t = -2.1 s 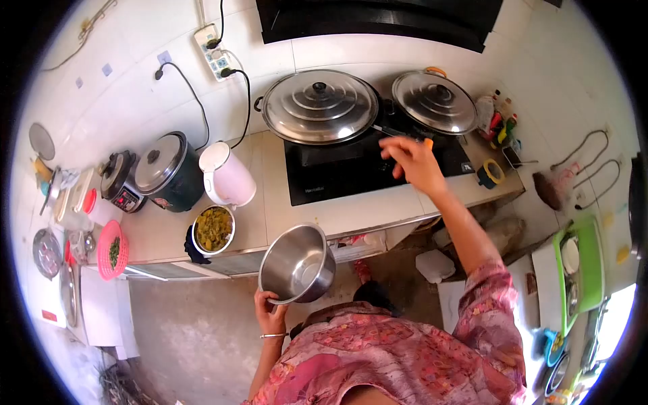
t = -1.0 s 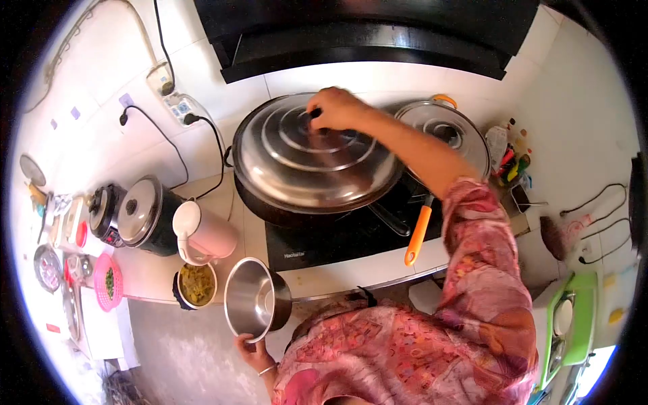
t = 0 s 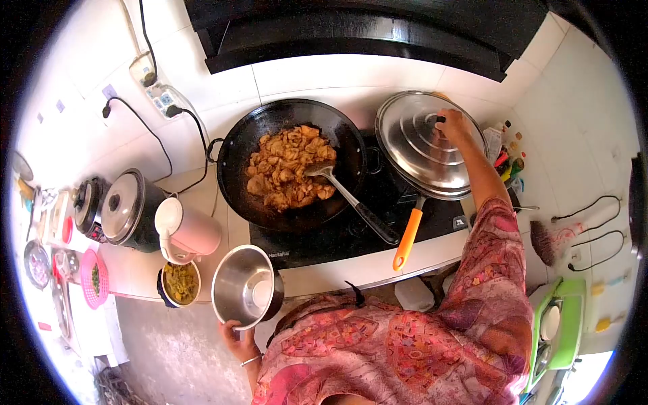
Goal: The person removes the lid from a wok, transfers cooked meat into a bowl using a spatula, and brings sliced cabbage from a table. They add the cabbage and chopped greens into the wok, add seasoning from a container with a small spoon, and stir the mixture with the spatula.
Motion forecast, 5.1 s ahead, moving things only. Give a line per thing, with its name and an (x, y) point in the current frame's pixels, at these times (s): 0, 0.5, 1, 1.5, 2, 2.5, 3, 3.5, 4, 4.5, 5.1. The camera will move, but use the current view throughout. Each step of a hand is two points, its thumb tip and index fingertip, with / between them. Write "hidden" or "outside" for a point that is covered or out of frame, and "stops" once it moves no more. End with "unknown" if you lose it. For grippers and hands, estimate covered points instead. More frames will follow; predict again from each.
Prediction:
stainless steel bowl: (247, 288) (249, 287) (250, 286) (247, 282) (243, 279) (233, 284) (230, 286) (229, 283) stops
metal spatula with black handle: (349, 196) (349, 196) (349, 196) (349, 196) (357, 166) (351, 158) (299, 173) (370, 166) (304, 157) (330, 167) (305, 181)
browned meat pieces: (289, 168) (289, 168) (289, 168) (289, 168) (289, 168) (286, 169) (276, 179) (275, 179) (278, 165) (269, 181) (278, 165)
left hand: (253, 323)/(238, 322) (253, 322)/(239, 322) (254, 321)/(239, 318) (251, 316)/(235, 313) (246, 316)/(231, 311) (242, 319)/(225, 317) (238, 320)/(222, 318) (237, 317)/(221, 315) stops
right hand: (438, 122)/(439, 113) (437, 120)/(437, 111) (431, 127)/(433, 116) (380, 195)/(377, 170) (392, 192)/(385, 172) (370, 156)/(367, 158) (338, 193)/(318, 173) (391, 159)/(392, 162) (317, 172)/(319, 161) (362, 188)/(353, 168) (317, 187)/(313, 183)

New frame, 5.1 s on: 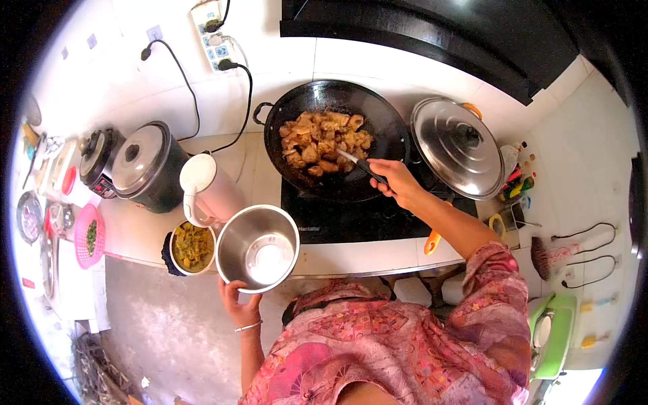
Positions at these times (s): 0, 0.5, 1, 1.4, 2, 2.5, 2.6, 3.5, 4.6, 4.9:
metal spatula with black handle: (353, 159) (336, 143) (371, 193) (357, 147) (332, 150) (331, 147) (336, 149) (381, 146) (380, 147) (417, 146)
browned meat pieces: (323, 141) (327, 142) (325, 147) (336, 134) (335, 135) (336, 135) (338, 135) (331, 139) (332, 149) (329, 149)
right hand: (373, 164)/(365, 161) (386, 173)/(373, 150) (430, 213)/(411, 197) (384, 170)/(377, 152) (379, 178)/(369, 160) (375, 175)/(366, 157) (374, 171)/(366, 152) (410, 173)/(407, 158) (420, 178)/(412, 156) (446, 149)/(442, 146)

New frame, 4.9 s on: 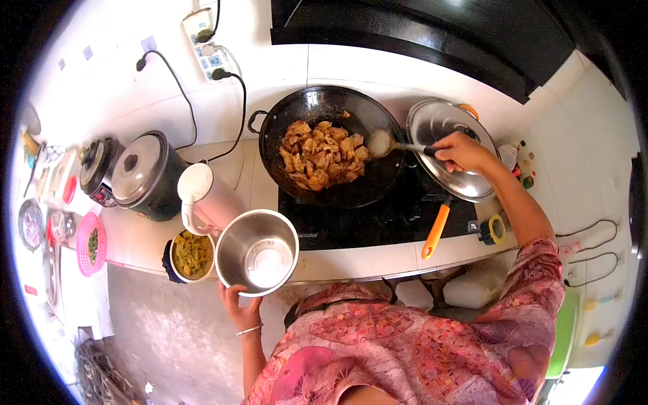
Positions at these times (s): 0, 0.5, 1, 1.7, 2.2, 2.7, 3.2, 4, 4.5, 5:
metal spatula with black handle: (410, 147) (347, 139) (354, 167) (385, 150) (355, 119) (368, 167) (364, 155) (350, 137) (396, 146) (346, 148)
browned meat pieces: (321, 154) (314, 147) (317, 159) (325, 150) (329, 146) (330, 155) (322, 148) (314, 148) (320, 157) (309, 148)
right hand: (439, 150)/(435, 146) (370, 157)/(368, 144) (408, 196)/(391, 180) (417, 181)/(413, 163) (385, 137)/(386, 125) (421, 184)/(400, 175) (404, 174)/(389, 161) (375, 155)/(373, 147) (430, 174)/(423, 152) (373, 155)/(368, 155)

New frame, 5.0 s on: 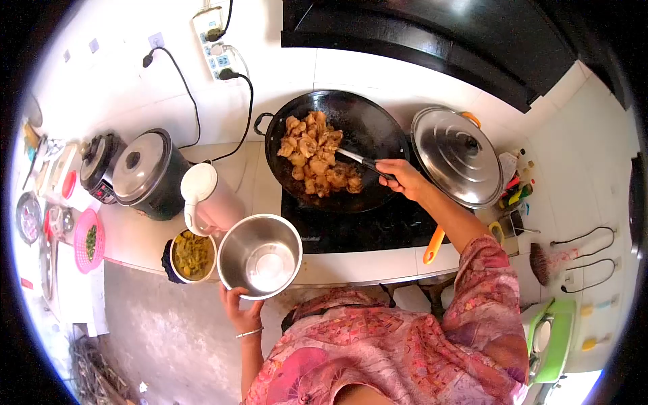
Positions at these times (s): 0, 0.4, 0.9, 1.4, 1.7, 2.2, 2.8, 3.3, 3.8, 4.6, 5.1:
stainless steel bowl: (259, 256) (261, 254) (261, 252) (254, 261) (257, 262) (261, 254) (263, 249) (260, 240) (266, 216) (308, 166) (310, 163)
metal spatula with black handle: (352, 156) (343, 156) (345, 199) (391, 132) (337, 146) (403, 189) (409, 159) (361, 158) (354, 158) (394, 144) (388, 172)
browned meat pieces: (316, 154) (319, 165) (317, 167) (335, 158) (336, 158) (346, 171) (332, 159) (326, 151) (323, 151) (384, 176) (384, 176)
portion of browned meat pieces: hidden hidden hidden hidden hidden hidden hidden hidden hidden (346, 107) (309, 174)
left hand: (264, 294)/(246, 291) (262, 291)/(247, 288) (262, 290)/(246, 284) (258, 298)/(242, 295) (261, 300)/(245, 297) (263, 293)/(247, 289) (263, 288)/(246, 284) (260, 280)/(242, 276) (260, 262)/(239, 255) (300, 198)/(282, 184) (299, 196)/(282, 184)
right hand: (379, 164)/(374, 163) (385, 183)/(377, 161) (392, 227)/(384, 204) (417, 159)/(417, 143) (370, 166)/(360, 148) (462, 205)/(445, 193) (445, 180)/(440, 169) (385, 166)/(383, 164) (382, 177)/(377, 173) (438, 179)/(432, 162) (432, 199)/(425, 179)

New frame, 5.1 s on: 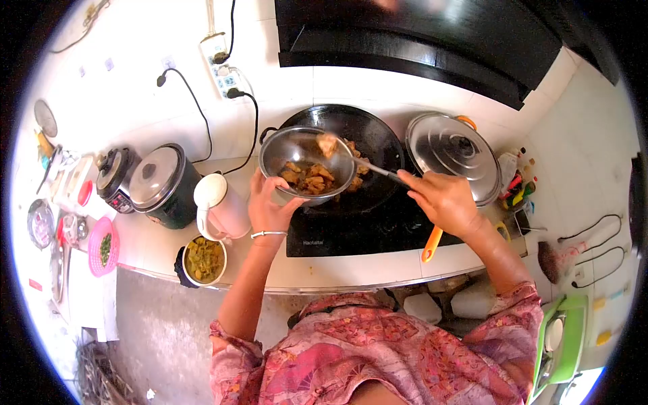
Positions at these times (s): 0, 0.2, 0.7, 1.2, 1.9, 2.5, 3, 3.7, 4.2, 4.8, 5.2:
stainless steel bowl: (307, 166) (307, 167) (293, 168) (260, 192) (268, 191) (298, 173) (286, 177) (264, 193) (296, 172) (277, 174) (248, 187)
metal spatula with black handle: (373, 167) (361, 171) (393, 132) (404, 171) (354, 176) (368, 158) (411, 155) (355, 164) (376, 147) (409, 170) (372, 184)
browned meat pieces: (357, 169) (357, 169) (357, 169) (338, 162) (331, 157) (354, 165) (354, 165) (326, 158) (345, 162) (345, 162) (333, 161)
portion of browned meat pieces: (307, 176) (311, 176) (298, 181) (269, 204) (276, 205) (301, 183) (298, 185) (273, 204) (302, 180) (283, 183) (255, 198)
left hand: (299, 196)/(283, 185) (303, 198)/(285, 187) (289, 203)/(271, 194) (253, 233)/(237, 226) (260, 231)/(243, 221) (292, 201)/(276, 190) (280, 212)/(265, 203) (256, 230)/(243, 220) (291, 203)/(274, 192) (269, 211)/(252, 201) (239, 229)/(225, 219)
right hand: (416, 190)/(406, 171) (420, 190)/(400, 175) (437, 164)/(432, 144) (432, 161)/(435, 166) (383, 188)/(379, 184) (410, 188)/(405, 173) (440, 168)/(439, 160) (381, 177)/(378, 173) (415, 178)/(411, 166) (440, 173)/(436, 167) (401, 179)/(397, 181)

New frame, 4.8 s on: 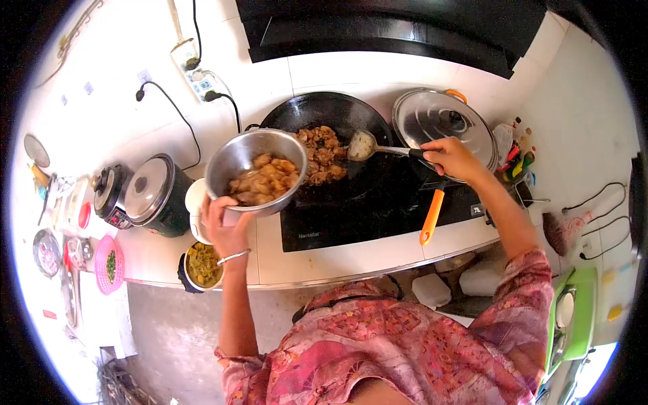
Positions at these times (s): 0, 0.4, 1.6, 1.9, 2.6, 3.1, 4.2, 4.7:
stainless steel bowl: (256, 172) (230, 189) (285, 163) (268, 178) (175, 277) (137, 304) (151, 259) (152, 258)
metal spatula with black handle: (395, 151) (359, 170) (349, 156) (367, 130) (354, 129) (315, 163) (307, 157) (333, 168)
browned meat pieces: (323, 154) (311, 152) (331, 142) (331, 142) (331, 142) (250, 170) (259, 149) (273, 158)
portion of browned meat pieces: (263, 180) (238, 199) (291, 166) (273, 186) (179, 281) (140, 306) (154, 259) (156, 258)
left hand: (253, 210)/(234, 203) (225, 232)/(210, 224) (285, 195)/(265, 185) (267, 220)/(248, 214) (187, 310)/(174, 315) (150, 314)/(144, 318) (163, 270)/(156, 274) (189, 301)/(171, 297)
right hand: (427, 151)/(424, 145) (388, 162)/(384, 164) (398, 183)/(391, 163) (412, 162)/(406, 151) (379, 143)/(382, 130) (362, 178)/(348, 160) (339, 182)/(329, 166) (373, 206)/(363, 187)

